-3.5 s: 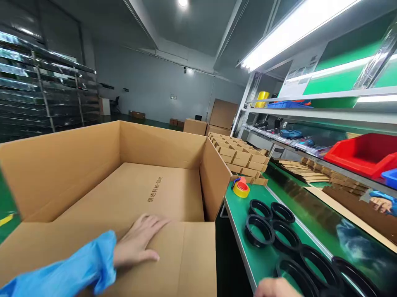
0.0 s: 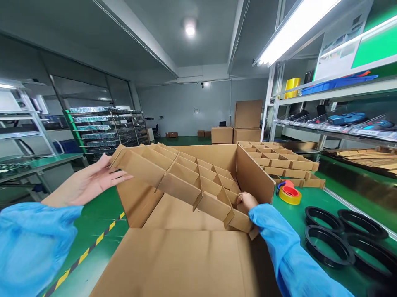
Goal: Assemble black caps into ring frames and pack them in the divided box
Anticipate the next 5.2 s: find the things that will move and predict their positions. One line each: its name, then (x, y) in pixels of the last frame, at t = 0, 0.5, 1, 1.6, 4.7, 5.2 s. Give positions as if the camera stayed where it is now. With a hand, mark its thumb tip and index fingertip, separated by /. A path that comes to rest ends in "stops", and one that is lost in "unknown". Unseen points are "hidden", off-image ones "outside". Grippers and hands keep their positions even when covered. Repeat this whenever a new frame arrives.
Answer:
cardboard divider grid: (186, 181) (195, 185) (205, 201) (205, 200) hidden hidden
left hand: (113, 152)/(129, 157) (152, 167)/(147, 170) (168, 208)/(166, 201) (183, 220)/(182, 215) unknown
right hand: (234, 202)/(237, 203) (239, 199)/(242, 198) (237, 202)/(234, 199) (241, 221)/(238, 217) unknown

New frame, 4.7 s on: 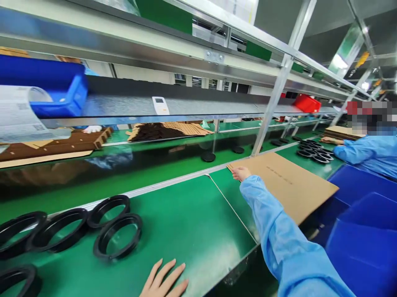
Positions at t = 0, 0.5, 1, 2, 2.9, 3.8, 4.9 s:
round black vent cap: (208, 157) (188, 167) (154, 185) hidden hidden hidden outside

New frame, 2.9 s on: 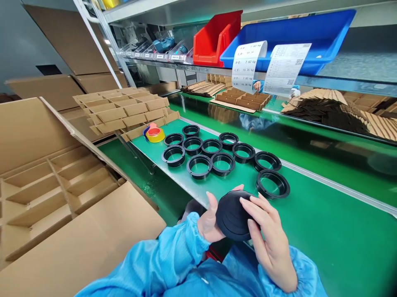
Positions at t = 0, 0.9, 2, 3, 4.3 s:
round black vent cap: (238, 215) (243, 217) (237, 209) (253, 211) (246, 205)
left hand: (211, 193)/(241, 189) (218, 194)/(246, 194) (217, 184)/(244, 188) (230, 190)/(250, 205) (224, 182)/(248, 189)
right hand: (255, 223)/(245, 206) (253, 218)/(244, 202) (254, 211)/(243, 199) (253, 194)/(246, 197) (256, 190)/(248, 185)

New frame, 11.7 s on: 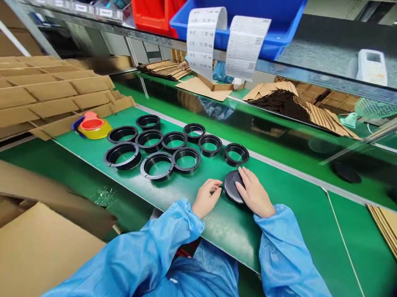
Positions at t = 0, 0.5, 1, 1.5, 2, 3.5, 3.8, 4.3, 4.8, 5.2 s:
round black vent cap: (238, 186) (233, 186) (239, 193) hidden hidden (264, 235) stops
round black vent cap: (346, 172) (346, 172) (346, 172) (332, 166) (280, 153) (202, 191) (209, 194) (206, 201) (203, 197) (205, 196)
left hand: (220, 190)/(223, 186) (216, 188)/(219, 184) (225, 201)/(234, 190) unknown
right hand: (239, 183)/(240, 170) (235, 180)/(238, 163) (268, 161)/(265, 161) (351, 164)/(347, 165) (300, 154)/(299, 159) (225, 191)/(225, 177) (222, 195)/(214, 189) (232, 195)/(225, 185) (230, 195)/(214, 190) (233, 199)/(216, 191)

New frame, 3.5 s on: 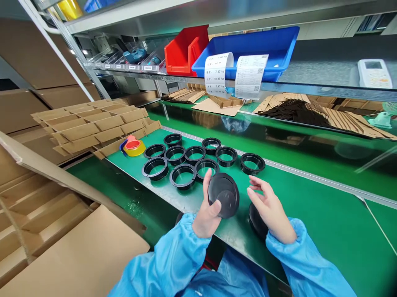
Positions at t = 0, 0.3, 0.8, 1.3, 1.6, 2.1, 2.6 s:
round black vent cap: (223, 196) (232, 198) (231, 205) (228, 202) (228, 201) (225, 198) (233, 192)
left hand: (222, 200)/(212, 174) (212, 206)/(218, 177) (220, 187)/(240, 188) (214, 184)/(231, 184) (215, 183)/(233, 185) (213, 183)/(229, 183) (224, 176)/(238, 181)
right hand: (245, 191)/(245, 180) (243, 193)/(235, 190) (253, 194)/(245, 186) (251, 195)/(235, 191) (253, 197)/(237, 192) (235, 213)/(230, 191) (229, 214)/(223, 174)

